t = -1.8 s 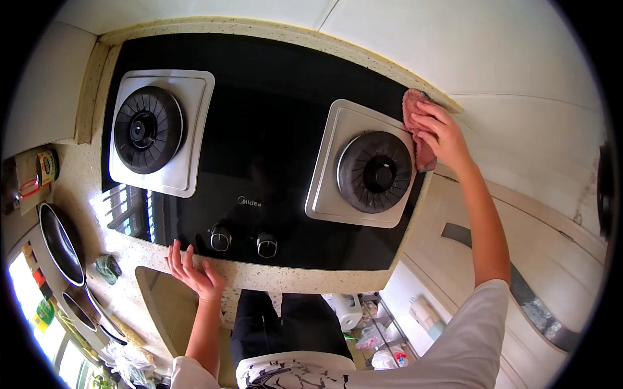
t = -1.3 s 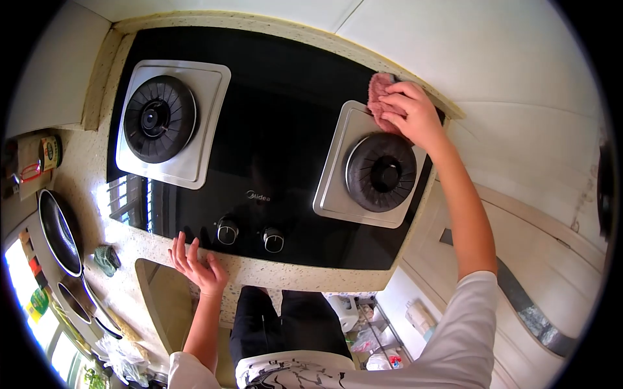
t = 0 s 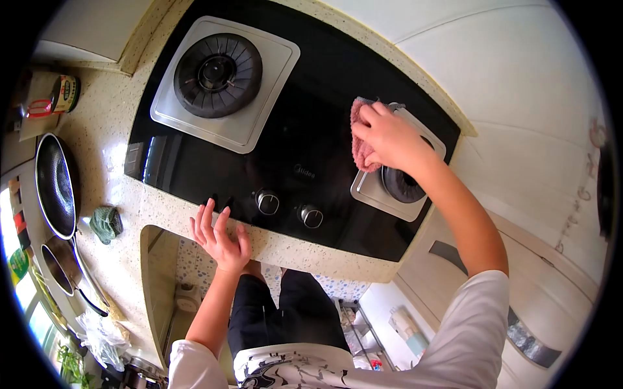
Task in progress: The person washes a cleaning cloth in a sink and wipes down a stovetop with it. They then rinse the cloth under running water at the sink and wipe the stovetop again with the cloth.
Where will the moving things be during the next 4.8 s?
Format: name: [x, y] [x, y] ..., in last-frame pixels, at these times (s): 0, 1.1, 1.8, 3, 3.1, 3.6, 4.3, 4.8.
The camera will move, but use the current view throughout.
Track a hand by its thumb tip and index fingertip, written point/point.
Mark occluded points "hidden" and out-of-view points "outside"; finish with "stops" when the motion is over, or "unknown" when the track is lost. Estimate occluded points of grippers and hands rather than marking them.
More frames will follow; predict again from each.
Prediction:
pink cleaning cloth with gray edge: [363, 133] [319, 174] [307, 138] [269, 24] [258, 19] [196, 11] [128, 140] [193, 184]
left hand: [236, 226]/[225, 208] [160, 204]/[142, 190] [165, 198]/[148, 182] [166, 201]/[149, 184] [167, 201]/[150, 184] [169, 204]/[152, 188] [106, 187]/[99, 174] [132, 201]/[122, 185]
right hand: [373, 157]/[360, 134] [329, 207]/[318, 179] [322, 141]/[311, 130] [277, 20]/[275, 15] [265, 10]/[265, 7] [199, 7]/[200, 3] [136, 172]/[126, 148] [200, 215]/[186, 189]

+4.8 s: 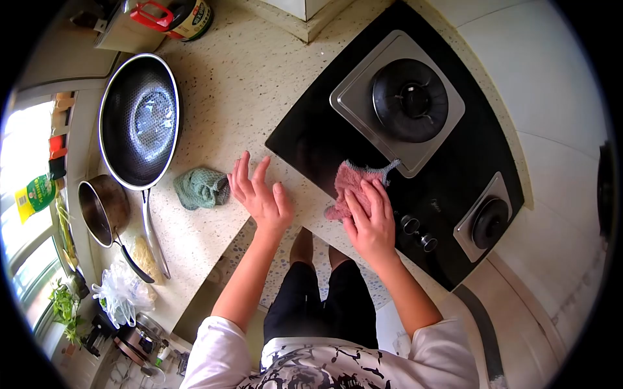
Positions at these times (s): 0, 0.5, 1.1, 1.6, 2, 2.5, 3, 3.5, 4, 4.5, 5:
pink cleaning cloth with gray edge: [352, 187] [310, 128] [370, 206] [382, 238] [421, 261] [459, 275] [457, 255] [446, 230] [464, 265] [446, 233] [428, 203]
left hand: [277, 182]/[262, 158] [267, 193]/[258, 161] [324, 203]/[313, 171] [345, 211]/[338, 183] [348, 211]/[338, 183] [352, 210]/[341, 180] [350, 209]/[342, 182] [353, 208]/[344, 181] [348, 209]/[340, 182] stops
right hand: [346, 217]/[349, 191] [301, 162]/[308, 129] [365, 231]/[370, 208] [387, 258]/[388, 240] [420, 273]/[426, 262] [454, 283]/[463, 273] [451, 264]/[461, 253] [442, 243]/[449, 230] [462, 271]/[468, 261] [445, 245]/[447, 233] [434, 225]/[432, 214]

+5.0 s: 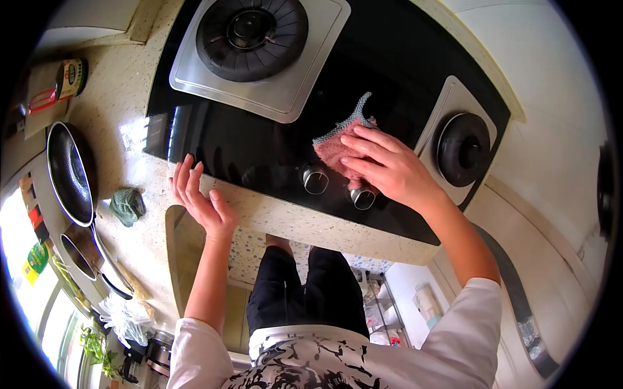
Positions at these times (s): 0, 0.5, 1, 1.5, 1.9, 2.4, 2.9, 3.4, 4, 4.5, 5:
pink cleaning cloth with gray edge: [341, 146] [332, 100] [306, 136] [347, 155] [384, 172] [350, 224] [407, 215] [392, 193] [363, 89] [408, 40] [344, 138]
right hand: [362, 173]/[350, 159] [342, 117]/[334, 93] [335, 161]/[317, 158] [368, 182]/[360, 180] [386, 204]/[382, 197] [347, 244]/[345, 232] [414, 218]/[429, 211] [385, 221]/[391, 201] [365, 125]/[365, 88] [412, 63]/[412, 36] [370, 163]/[356, 150]

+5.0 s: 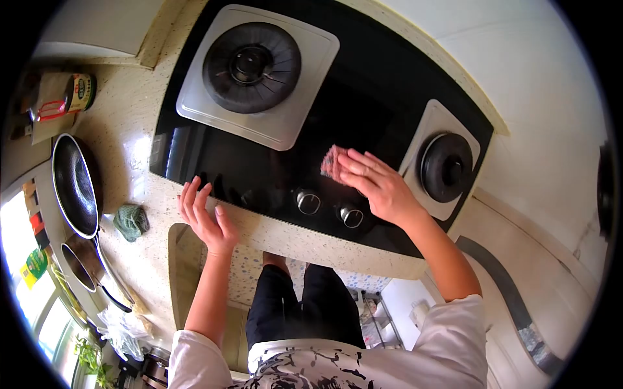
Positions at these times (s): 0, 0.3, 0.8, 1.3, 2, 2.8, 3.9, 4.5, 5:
pink cleaning cloth with gray edge: [334, 163] [375, 204] [458, 205] [483, 131] [446, 212] [420, 108] [473, 165] [373, 192] [327, 205]
right hand: [358, 185]/[344, 174] [382, 225]/[378, 213] [455, 218]/[461, 205] [487, 146]/[488, 133] [440, 230]/[445, 216] [421, 125]/[423, 107] [474, 188]/[472, 172] [379, 214]/[375, 203] [340, 214]/[331, 210]

